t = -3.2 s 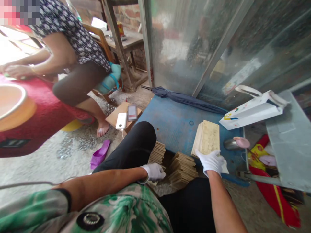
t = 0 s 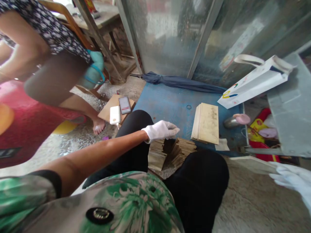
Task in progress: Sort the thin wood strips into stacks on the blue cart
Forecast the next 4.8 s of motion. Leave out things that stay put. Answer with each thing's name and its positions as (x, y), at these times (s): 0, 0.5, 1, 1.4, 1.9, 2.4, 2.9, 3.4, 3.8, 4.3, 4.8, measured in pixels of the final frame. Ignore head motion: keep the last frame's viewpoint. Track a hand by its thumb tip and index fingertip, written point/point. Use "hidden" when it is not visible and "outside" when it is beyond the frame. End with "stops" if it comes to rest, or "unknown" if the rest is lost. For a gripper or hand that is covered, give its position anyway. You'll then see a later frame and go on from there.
thin wood strip: hidden (226, 159) (211, 153) (209, 153) (210, 151) (203, 149) stops
thin wood strip: (209, 123) (209, 123) (209, 123) (209, 123) (209, 123) (209, 123) (210, 121) (210, 126) (210, 129) (211, 129) (220, 128)
left hand: (179, 130)/(176, 135) (174, 140)/(171, 143) (173, 145)/(170, 148) (173, 148)/(169, 151) (173, 150)/(168, 153) (175, 154)/(170, 156) (177, 158)/(172, 158) (177, 159)/(173, 158) (179, 162)/(173, 160) (177, 163)/(172, 161) (183, 157)/(178, 157)

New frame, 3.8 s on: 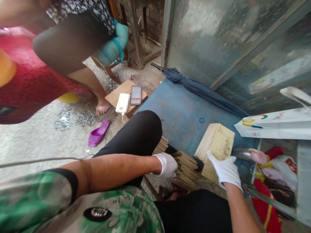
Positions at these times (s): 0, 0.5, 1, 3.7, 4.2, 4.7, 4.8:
thin wood strip: (218, 153) (219, 154) (232, 159) hidden hidden (211, 180) (210, 180)
left hand: (176, 178)/(169, 173) (174, 179)/(168, 173) (182, 176)/(175, 172) (207, 169)/(202, 168) (191, 172)/(183, 170) (186, 174)/(178, 170) (185, 174)/(177, 170)
right hand: (207, 151)/(234, 158) (206, 145)/(232, 152) (215, 150)/(242, 154) unknown

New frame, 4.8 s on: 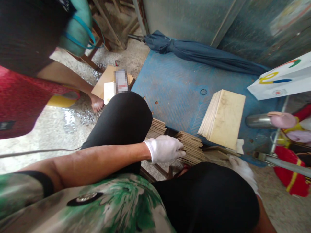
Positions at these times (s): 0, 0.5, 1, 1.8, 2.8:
thin wood strip: (228, 119) (228, 119) (228, 119) (221, 116) (178, 111)
left hand: (185, 154)/(178, 151) (184, 158)/(177, 153) (184, 165)/(176, 158) (179, 171)/(171, 166) unknown
right hand: (232, 158)/(229, 158) (235, 158)/(237, 157) (226, 132)/(249, 129) (213, 111)/(248, 113) (198, 129)/(230, 105)

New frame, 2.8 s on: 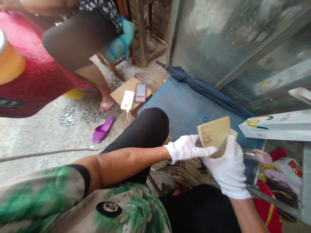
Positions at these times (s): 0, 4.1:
thin wood strip: (215, 136) (214, 173)
right hand: (204, 150)/(231, 137) (222, 159)/(236, 162)

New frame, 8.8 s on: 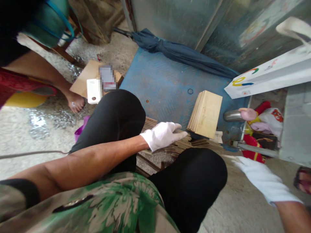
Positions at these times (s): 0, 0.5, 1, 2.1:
thin wood strip: (234, 158) hidden hidden (198, 142)
left hand: (187, 134)/(181, 131) (184, 137)/(176, 136) (183, 141)/(175, 139) (185, 150)/(176, 146)

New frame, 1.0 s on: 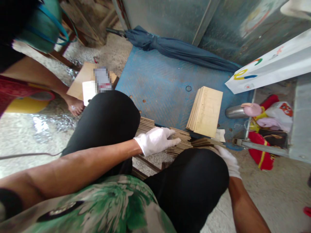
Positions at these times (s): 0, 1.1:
left hand: (181, 141)/(173, 140) (183, 150)/(175, 146)

